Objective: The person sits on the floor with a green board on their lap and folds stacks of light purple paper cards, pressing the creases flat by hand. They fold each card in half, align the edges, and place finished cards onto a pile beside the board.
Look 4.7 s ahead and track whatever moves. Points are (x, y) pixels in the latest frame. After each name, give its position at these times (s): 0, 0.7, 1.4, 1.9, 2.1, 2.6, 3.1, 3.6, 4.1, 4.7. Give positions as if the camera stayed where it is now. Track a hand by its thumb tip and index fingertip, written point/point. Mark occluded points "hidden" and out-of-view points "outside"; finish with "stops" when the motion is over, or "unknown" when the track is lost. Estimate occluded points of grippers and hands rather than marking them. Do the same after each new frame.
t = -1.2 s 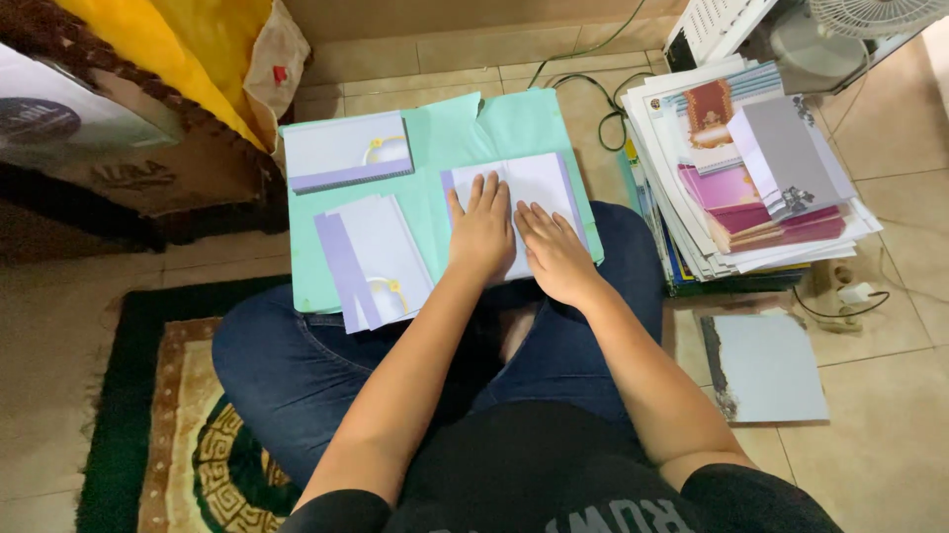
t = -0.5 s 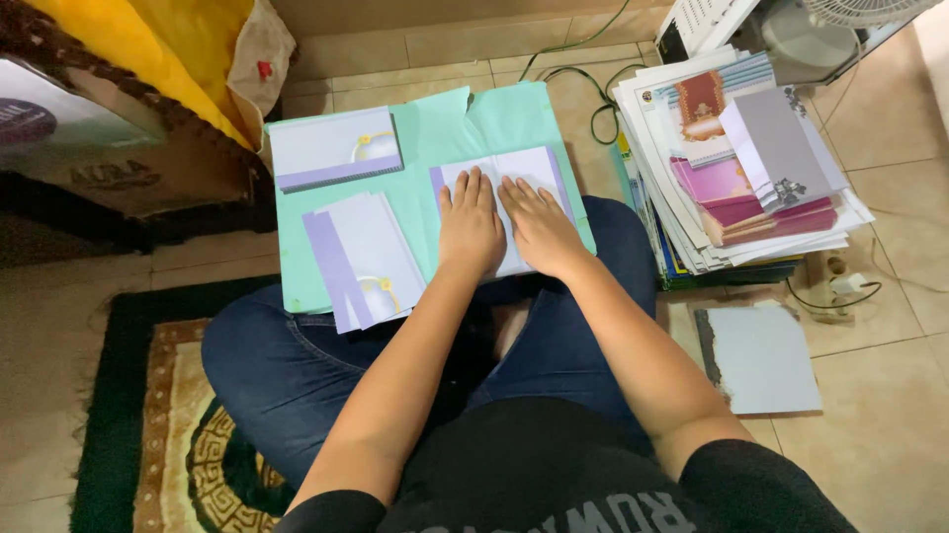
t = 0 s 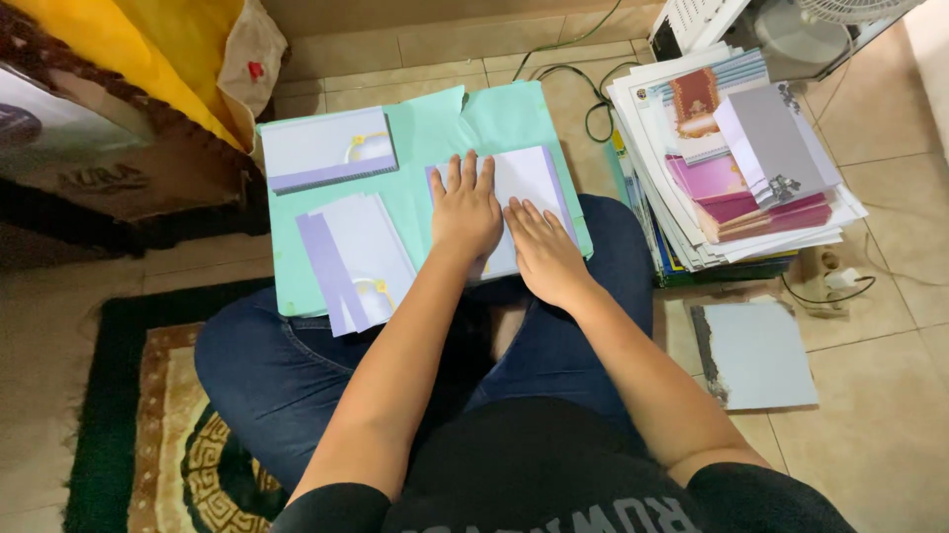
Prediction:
left hand: (490, 194)/(489, 162) (483, 191)/(473, 161) (482, 193)/(472, 160) (481, 191)/(472, 161) (486, 191)/(474, 162) (494, 184)/(491, 158) (491, 220)/(487, 185) (487, 213)/(480, 178) (483, 187)/(472, 154) (485, 211)/(470, 175)
right hand: (520, 247)/(505, 210) (516, 236)/(496, 202) (513, 238)/(499, 202) (513, 247)/(495, 215) (513, 230)/(496, 197) (519, 250)/(510, 212) (502, 198)/(489, 166) (503, 199)/(489, 166) (515, 247)/(497, 214) (517, 242)/(491, 208)

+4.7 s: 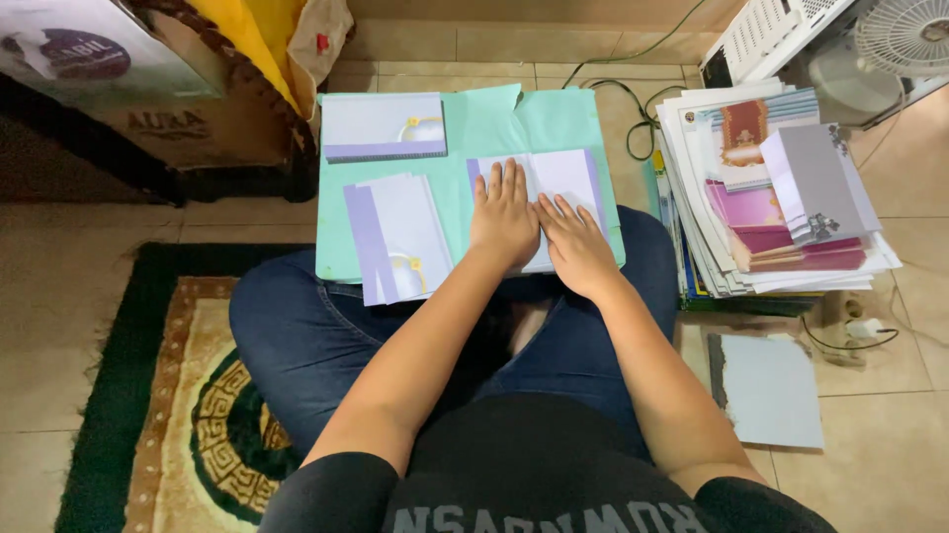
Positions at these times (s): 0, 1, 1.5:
light purple folded paper card: (503, 215) (501, 232) (397, 246)
left hand: (528, 207)/(518, 171) (552, 307)/(542, 231) (445, 286)/(451, 257)
right hand: (554, 242)/(533, 206) (568, 234)/(559, 214) (566, 238)/(555, 228)

